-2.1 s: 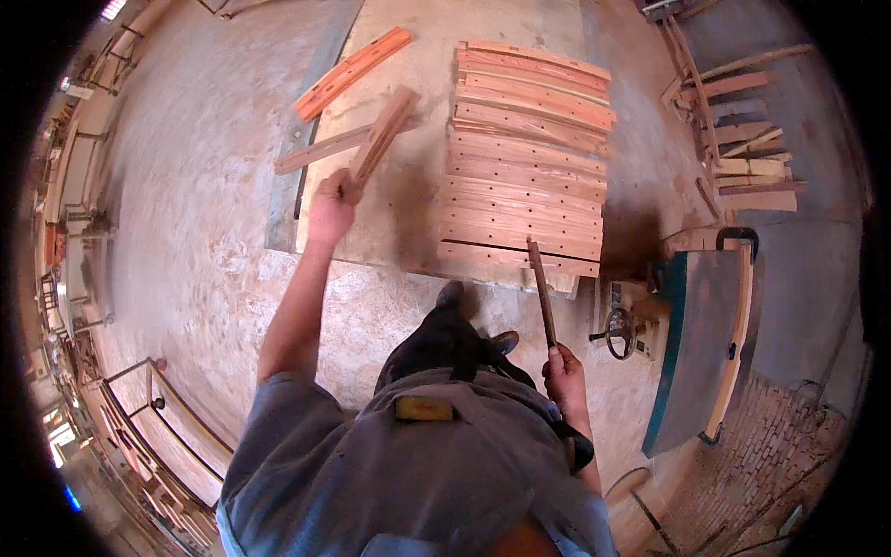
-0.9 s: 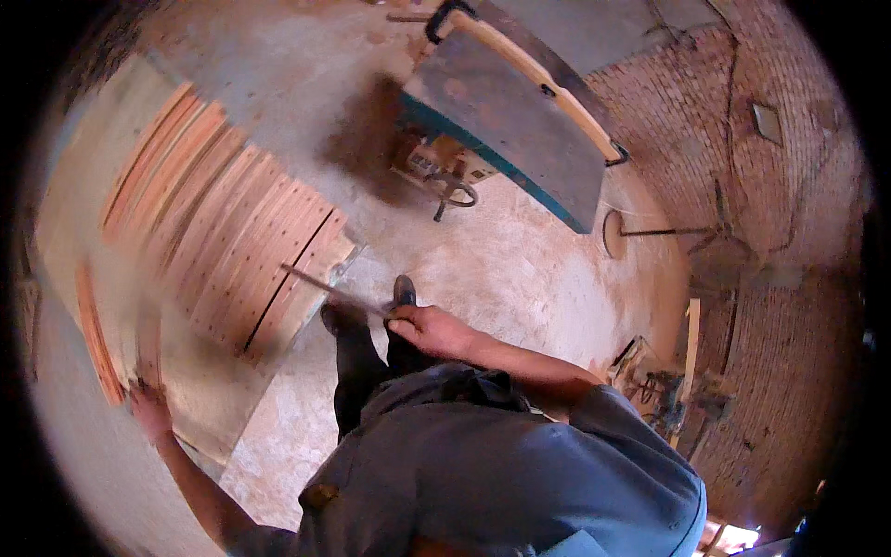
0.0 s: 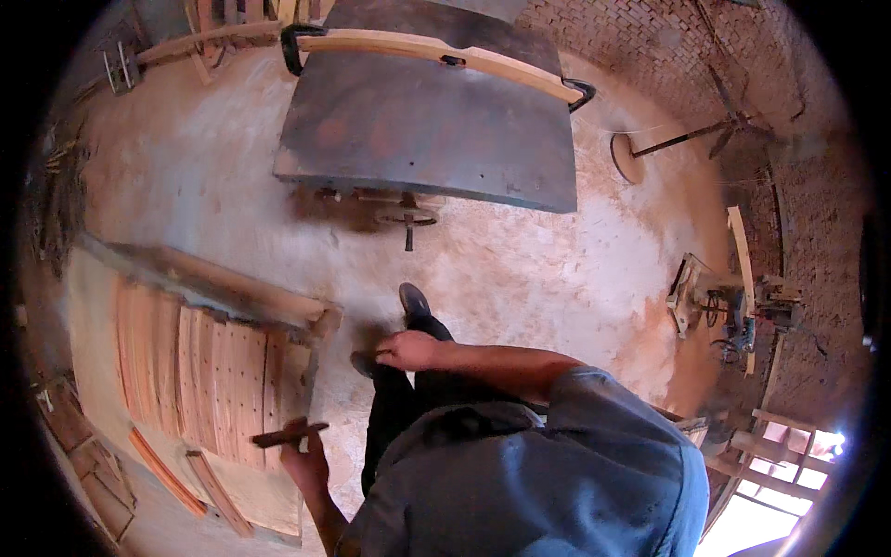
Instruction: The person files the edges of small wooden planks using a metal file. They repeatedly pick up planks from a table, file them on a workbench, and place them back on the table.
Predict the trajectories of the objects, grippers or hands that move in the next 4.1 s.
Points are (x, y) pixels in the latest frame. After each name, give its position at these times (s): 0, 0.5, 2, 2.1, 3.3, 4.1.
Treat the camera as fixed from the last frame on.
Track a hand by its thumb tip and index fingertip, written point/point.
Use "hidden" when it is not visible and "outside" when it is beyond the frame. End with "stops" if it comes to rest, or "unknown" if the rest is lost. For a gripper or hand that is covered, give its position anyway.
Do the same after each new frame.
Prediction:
long dark metal file: (288, 434) (381, 445) (392, 464) (394, 463) (347, 385) (492, 257)
light wooden plank with holes: (292, 390) (292, 390) (292, 390) (292, 390) (292, 390) (271, 385)
left hand: (314, 431)/(307, 423) (394, 457)/(384, 453) (414, 473)/(405, 472) (413, 471)/(405, 470) (391, 390)/(379, 385) (285, 416)/(271, 420)
right hand: (380, 359)/(382, 353) (415, 267)/(422, 273) (386, 234)/(390, 245) (394, 233)/(399, 244) (414, 322)/(414, 322) (513, 310)/(510, 312)

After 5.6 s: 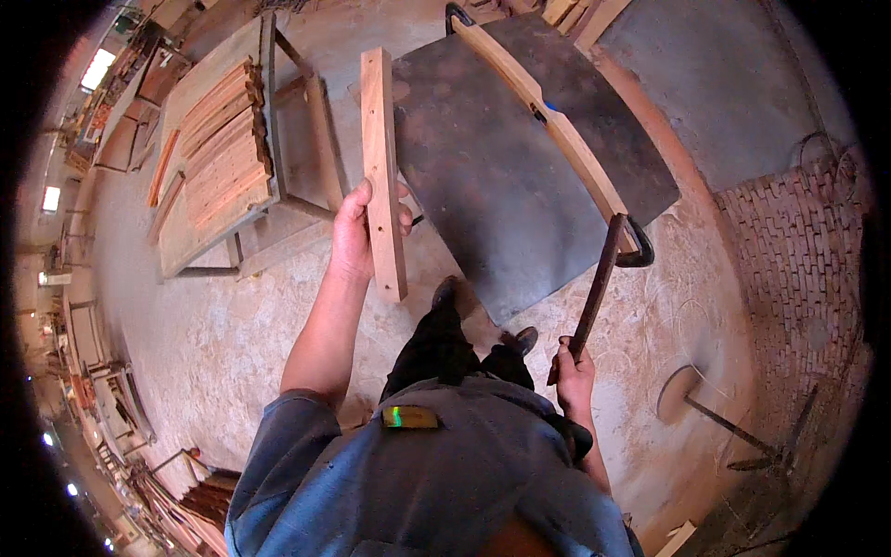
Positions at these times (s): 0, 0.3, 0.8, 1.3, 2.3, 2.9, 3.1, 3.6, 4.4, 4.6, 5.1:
long dark metal file: (596, 292) (629, 307) (668, 328) (642, 338) (633, 313) (627, 293) (623, 285) (611, 258) (587, 207) (581, 192) (563, 163)
light wooden plank with holes: (381, 174) (434, 213) (554, 240) (562, 195) (562, 191) (556, 175) (547, 169) (528, 146) (503, 110) (496, 101) (481, 82)
left hand: (360, 180)/(392, 173) (424, 220)/(446, 216) (556, 244)/(555, 228) (565, 199)/(554, 194) (569, 191)/(551, 188) (561, 175)/(546, 172) (550, 166)/(537, 168) (529, 145)/(521, 144) (505, 113)/(502, 119) (497, 105)/(496, 113) (480, 83)/(484, 93)
right hand: (562, 346)/(559, 341) (608, 359)/(605, 354) (648, 378)/(646, 368) (650, 394)/(652, 374) (648, 361)/(650, 344) (645, 343)/(646, 326) (643, 335)/(644, 318) (632, 309)/(633, 293) (611, 261)/(612, 246) (604, 245)/(605, 231) (582, 207)/(583, 198)

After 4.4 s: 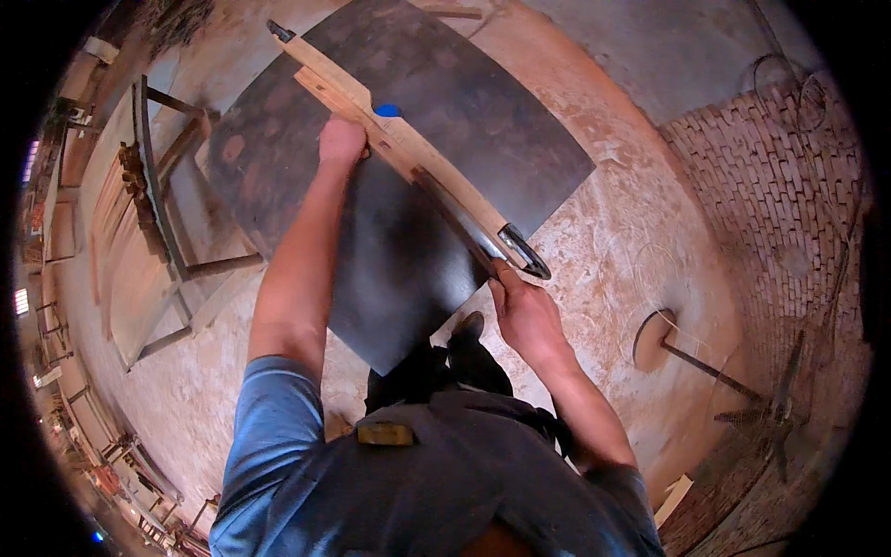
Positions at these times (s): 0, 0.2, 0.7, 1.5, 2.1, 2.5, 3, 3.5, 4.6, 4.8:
long dark metal file: (457, 224) (443, 210) (413, 181) (397, 251) (393, 273) (358, 295) (268, 319) (238, 308) (182, 265) (171, 267)
light wooden plank with holes: (355, 120) (347, 111) (328, 94) (274, 106) (183, 262) (157, 317) (121, 335) (115, 341) (97, 308) (99, 301)
left hand: (356, 125)/(356, 131) (348, 117)/(350, 125) (325, 97)/(332, 107) (274, 129)/(285, 114) (206, 330)/(194, 282) (187, 376)/(170, 336) (143, 382)/(129, 350) (135, 380)/(121, 353) (103, 336)/(98, 314) (105, 327)/(102, 306)
right hand: (495, 287)/(498, 264) (482, 271)/(485, 248) (443, 233)/(448, 216) (435, 307)/(434, 285) (439, 320)/(434, 300) (406, 336)/(402, 317) (303, 359)/(300, 339) (269, 346)/(278, 353) (201, 293)/(209, 307) (186, 296)/(193, 310)

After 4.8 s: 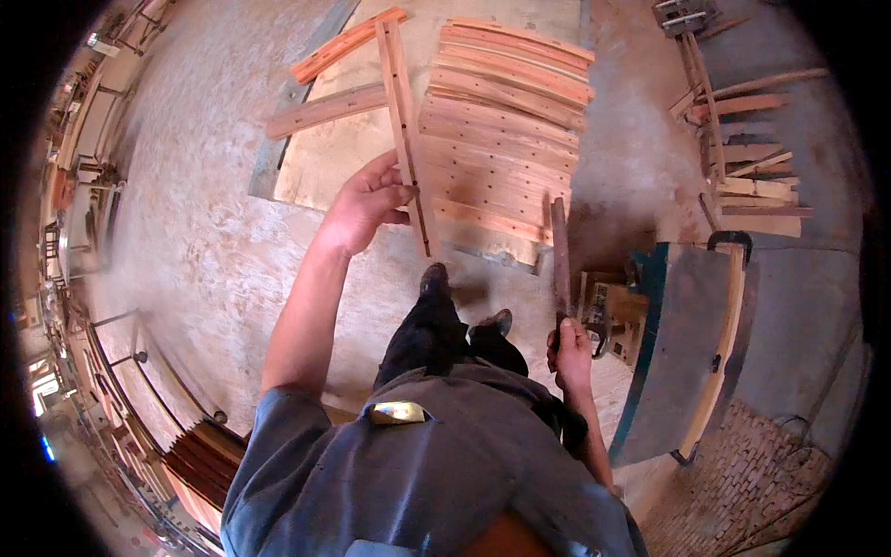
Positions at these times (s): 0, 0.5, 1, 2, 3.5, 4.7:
long dark metal file: (561, 265) (548, 263) (523, 244) (413, 316) (558, 284) (621, 431)
light wooden plank with holes: (405, 136) (348, 136) (342, 119) hidden (339, 124) (339, 124)
light wooden plank with holes: (484, 220) (484, 220) (484, 220) (484, 220) (484, 220) (586, 274)
metal handwheel with crank handle: (592, 338) (592, 338) (592, 338) (570, 323) (595, 331) (595, 331)
left hand: (404, 196)/(412, 154) (309, 169)/(314, 150) (334, 142)/(335, 125) (405, 316)/(402, 320) (563, 319)/(557, 307) (569, 296)/(582, 286)
right hand: (566, 320)/(556, 334) (550, 314)/(538, 326) (525, 310)/(511, 313) (553, 309)/(547, 311) (526, 355)/(520, 351) (583, 458)/(576, 458)

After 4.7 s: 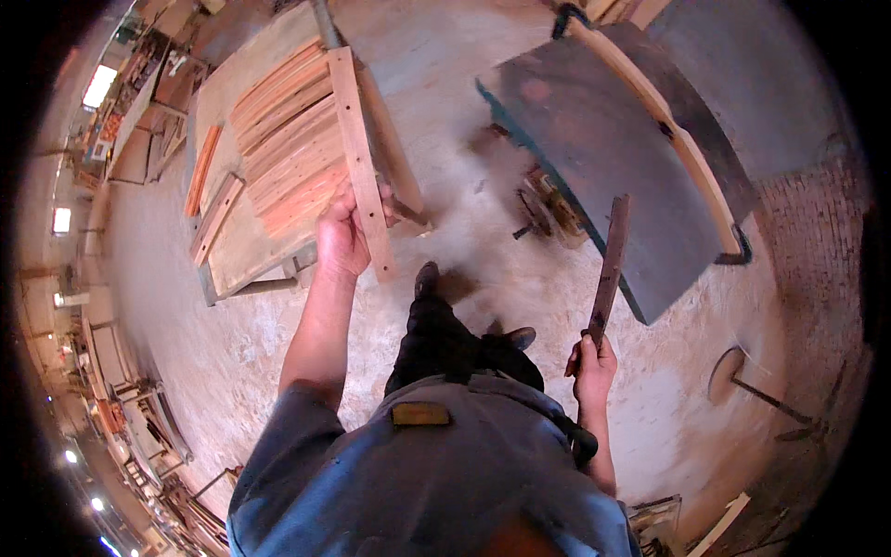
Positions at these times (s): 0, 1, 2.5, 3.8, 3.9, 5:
long dark metal file: (607, 276) (740, 325) (724, 306) (718, 273) (717, 272) (699, 220)
light wooden plank with holes: (361, 163) (659, 227) (673, 200) (652, 165) (651, 164) (621, 121)
left hand: (353, 189)/(369, 174) (666, 244)/(659, 231) (679, 202)/(664, 197) (659, 165)/(644, 162) (658, 164)/(643, 161) (626, 122)/(620, 125)
right hand: (585, 335)/(579, 340) (713, 365)/(710, 363) (738, 347)/(735, 333) (734, 316)/(731, 301) (734, 315)/(731, 300) (718, 271)/(715, 257)

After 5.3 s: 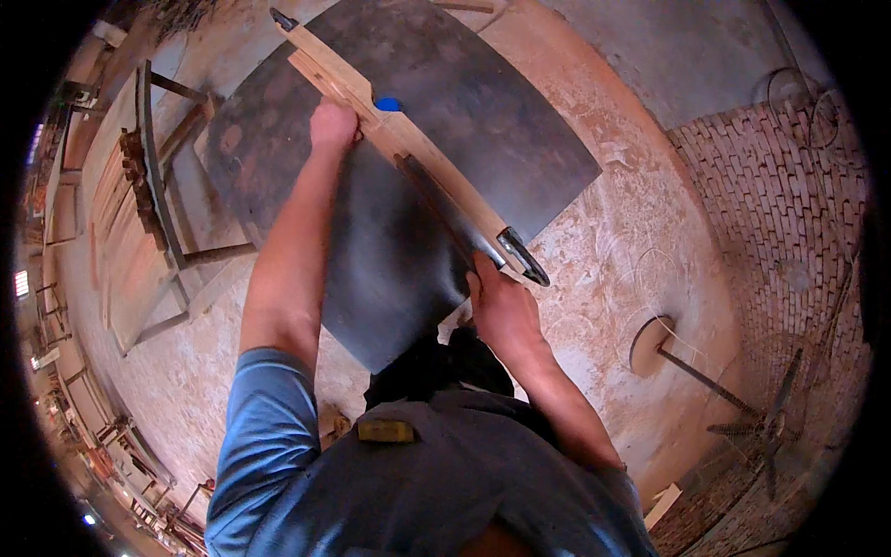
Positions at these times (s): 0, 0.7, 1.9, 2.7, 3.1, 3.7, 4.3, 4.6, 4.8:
long dark metal file: (437, 212) (397, 154) (400, 309) (250, 344) (216, 309) (180, 265) (162, 269) (156, 273) (155, 272)
light wooden plank with holes: (344, 107) (324, 72) (191, 315) (132, 368) (115, 351) (110, 330) (121, 287) stops
left hand: (347, 103)/(344, 108) (326, 71)/(330, 80) (231, 369)/(219, 330) (161, 401)/(147, 374) (136, 375)/(128, 356) (108, 337)/(112, 323) (125, 293)/(114, 286) (124, 292)/(114, 279) (123, 292)/(114, 277)
right hand: (476, 278)/(482, 256) (423, 212)/(431, 198) (445, 358)/(440, 338) (281, 376)/(280, 358) (240, 337)/(244, 320) (193, 291)/(200, 278) (162, 307)/(173, 295) (155, 312)/(165, 300) (154, 312)/(165, 299)

